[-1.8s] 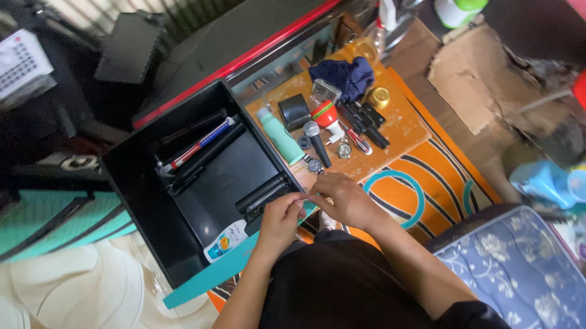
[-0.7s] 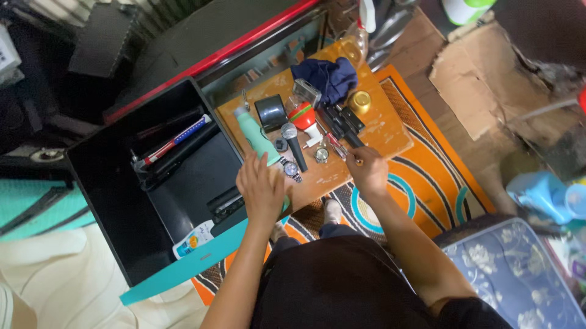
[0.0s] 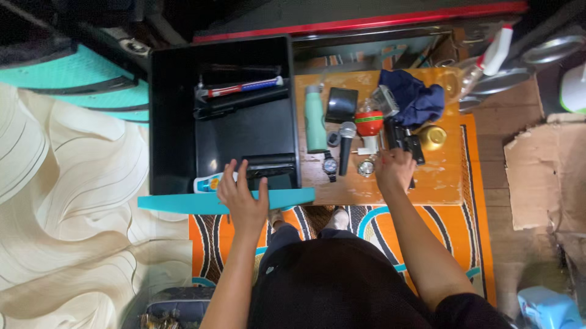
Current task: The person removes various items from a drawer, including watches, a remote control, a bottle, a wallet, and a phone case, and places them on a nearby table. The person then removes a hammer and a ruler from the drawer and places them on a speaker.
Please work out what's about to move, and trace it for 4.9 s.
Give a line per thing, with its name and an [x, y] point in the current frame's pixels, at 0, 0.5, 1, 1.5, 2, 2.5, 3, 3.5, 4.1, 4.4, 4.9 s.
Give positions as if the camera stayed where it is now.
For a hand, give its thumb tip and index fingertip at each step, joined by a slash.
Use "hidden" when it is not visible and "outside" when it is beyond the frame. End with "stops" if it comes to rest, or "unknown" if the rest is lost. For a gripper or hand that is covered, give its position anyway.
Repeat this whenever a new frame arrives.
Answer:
black remote control with blue buttons: [268, 160] [268, 160] [277, 159] [272, 153] [206, 147] [245, 159] [303, 172] [339, 187] [310, 168] [297, 158] [289, 161]
left hand: [265, 179]/[245, 162] [177, 134]/[156, 110] [165, 119]/[144, 95] [161, 116]/[143, 95] [189, 157]/[181, 117] [226, 172]/[226, 144] [292, 182]/[288, 168] [334, 212]/[332, 179] [281, 168]/[290, 189] [275, 175]/[284, 185] [263, 196]/[273, 186]
right hand: [378, 159]/[381, 153] [298, 140]/[304, 123] [236, 168]/[237, 153] [236, 154]/[233, 143] [202, 158]/[197, 147] [245, 180]/[238, 143] [328, 178]/[334, 148] [345, 192]/[339, 167] [298, 195]/[286, 162] [293, 184]/[269, 158] [277, 174]/[312, 150]

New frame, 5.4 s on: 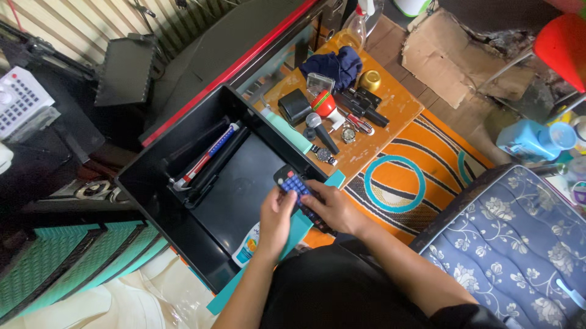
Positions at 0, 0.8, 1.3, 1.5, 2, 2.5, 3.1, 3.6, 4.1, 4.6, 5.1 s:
black remote control with blue buttons: [298, 192] [335, 161] [342, 145] [346, 121] [340, 116] [345, 108] [350, 115] stops
white lotion bottle with teal cap: [247, 247] [247, 247] [247, 247] [247, 247] [247, 247] [247, 247] [235, 248] [222, 236] [208, 232] [229, 228] [237, 185]
left hand: [295, 194]/[296, 188] [319, 164]/[311, 157] [344, 135]/[330, 118] [322, 141]/[298, 121] [311, 158]/[286, 143] [221, 203]/[187, 196] [155, 219]/[120, 214] [151, 219]/[120, 212] [209, 236]/[205, 228] [241, 241]/[235, 223] [248, 209]/[240, 191]
right hand: [304, 200]/[303, 192] [367, 144]/[362, 136] [367, 153]/[362, 139] [365, 133]/[367, 118] [355, 128]/[360, 115] [339, 118]/[345, 96] [244, 244]/[237, 229] [230, 229]/[226, 218] [209, 213]/[207, 197] [230, 231]/[212, 199] [263, 220]/[246, 182]

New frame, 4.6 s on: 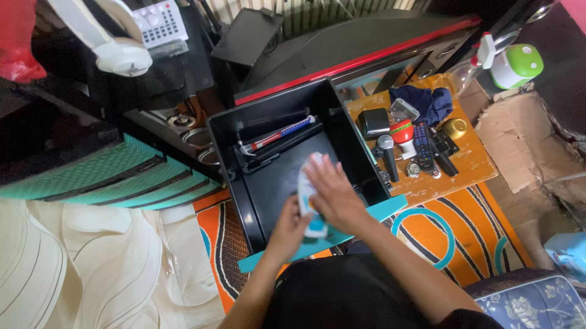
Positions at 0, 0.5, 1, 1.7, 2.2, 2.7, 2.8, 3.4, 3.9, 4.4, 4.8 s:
white lotion bottle with teal cap: [310, 195] [332, 160] [377, 150] [363, 165] [360, 157] [343, 163] [348, 159] [357, 164] [370, 157] [415, 159] [470, 146]
left hand: [310, 212]/[307, 196] [328, 186]/[322, 169] [377, 165]/[362, 147] [364, 169]/[346, 155] [376, 167]/[356, 139] [341, 164]/[315, 143] [349, 174]/[343, 159] [352, 183]/[350, 166] [363, 177]/[359, 161] [407, 176]/[401, 160] [421, 153]/[405, 127]
right hand: [312, 198]/[308, 165] [345, 197]/[346, 159] [385, 177]/[379, 148] [367, 177]/[350, 168] [377, 152]/[356, 155] [354, 176]/[348, 159] [357, 172]/[358, 151] [356, 183]/[363, 146] [373, 191]/[376, 156] [418, 174]/[418, 154] [472, 162]/[483, 148]

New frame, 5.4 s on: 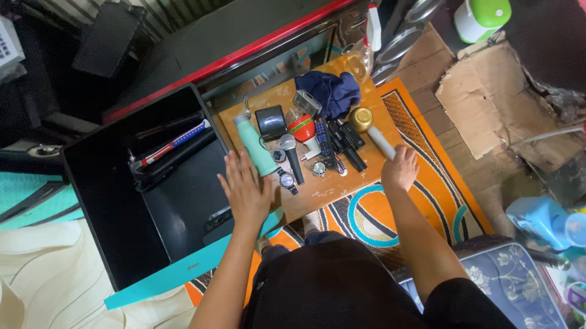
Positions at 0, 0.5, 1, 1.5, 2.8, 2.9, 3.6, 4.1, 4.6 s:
white lotion bottle with teal cap: [382, 143] [376, 145] [387, 154] stops
gray-green phone case: [218, 233] [218, 233] [218, 233] [202, 235] [134, 219] [116, 220] [132, 246] [143, 233] [212, 213]
left hand: [271, 178]/[242, 153] [269, 178]/[240, 152] [181, 195]/[145, 181] [107, 220]/[66, 209] [147, 229]/[151, 209] [135, 225]/[145, 208] [135, 237]/[154, 225] [147, 231]/[158, 209] [217, 217]/[217, 188]
right hand: [390, 160]/[399, 150] [371, 163]/[387, 140] [327, 153]/[339, 131] [211, 234]/[202, 213] [154, 220]/[157, 197] [133, 241]/[124, 216] [133, 244]/[125, 207] [156, 232]/[162, 190] [236, 212]/[234, 186]

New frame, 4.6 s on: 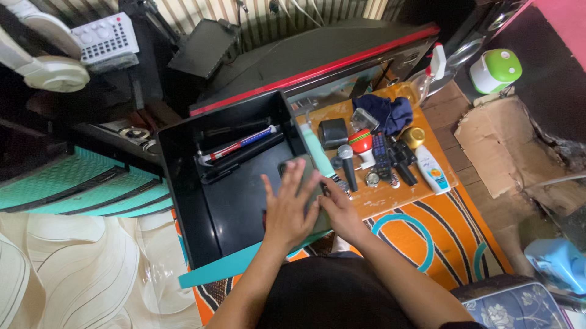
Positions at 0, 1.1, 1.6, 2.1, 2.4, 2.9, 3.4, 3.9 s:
gray-green phone case: [307, 194] [301, 183] [283, 184] [296, 186] [318, 192] [325, 191] [344, 173] [351, 173]
left hand: [311, 198]/[315, 171] [304, 198]/[277, 172] [284, 202]/[264, 174] [295, 206]/[279, 176] [313, 209]/[299, 176] [334, 197]/[328, 169] [363, 191]/[354, 161] [367, 183]/[341, 157]
right hand: [319, 198]/[314, 176] [319, 208]/[312, 176] [298, 227]/[284, 190] [305, 221]/[294, 187] [325, 189]/[338, 155] [333, 189]/[325, 175] [357, 171]/[352, 164] [362, 167]/[352, 163]

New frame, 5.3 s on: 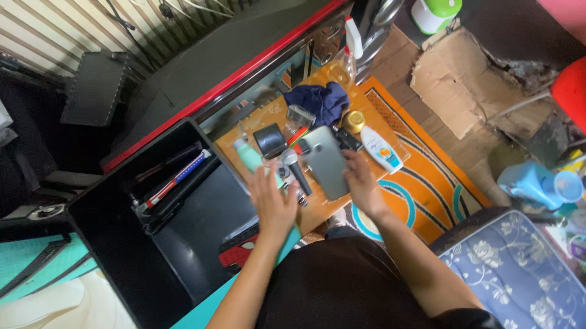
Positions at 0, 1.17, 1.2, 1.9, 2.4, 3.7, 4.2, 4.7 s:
gray-green phone case: [326, 163] [361, 109] [361, 109] [362, 118] stops
red Spider-Man phone case: [240, 253] [240, 253] [240, 253] [240, 253] [230, 254] [178, 237] [180, 254] [211, 217]
left hand: [296, 183]/[273, 162] [271, 176]/[237, 169] [270, 177]/[236, 169] [141, 244]/[96, 240] [116, 262]/[74, 254] [150, 267]/[143, 248] [148, 266]/[139, 245] [212, 256]/[188, 223]
right hand: [346, 172]/[344, 153] [371, 117]/[371, 100] [371, 118]/[372, 101] [241, 214]/[234, 189] [203, 262]/[203, 261] [180, 231]/[189, 207] [173, 289]/[155, 251] [210, 258]/[191, 231]

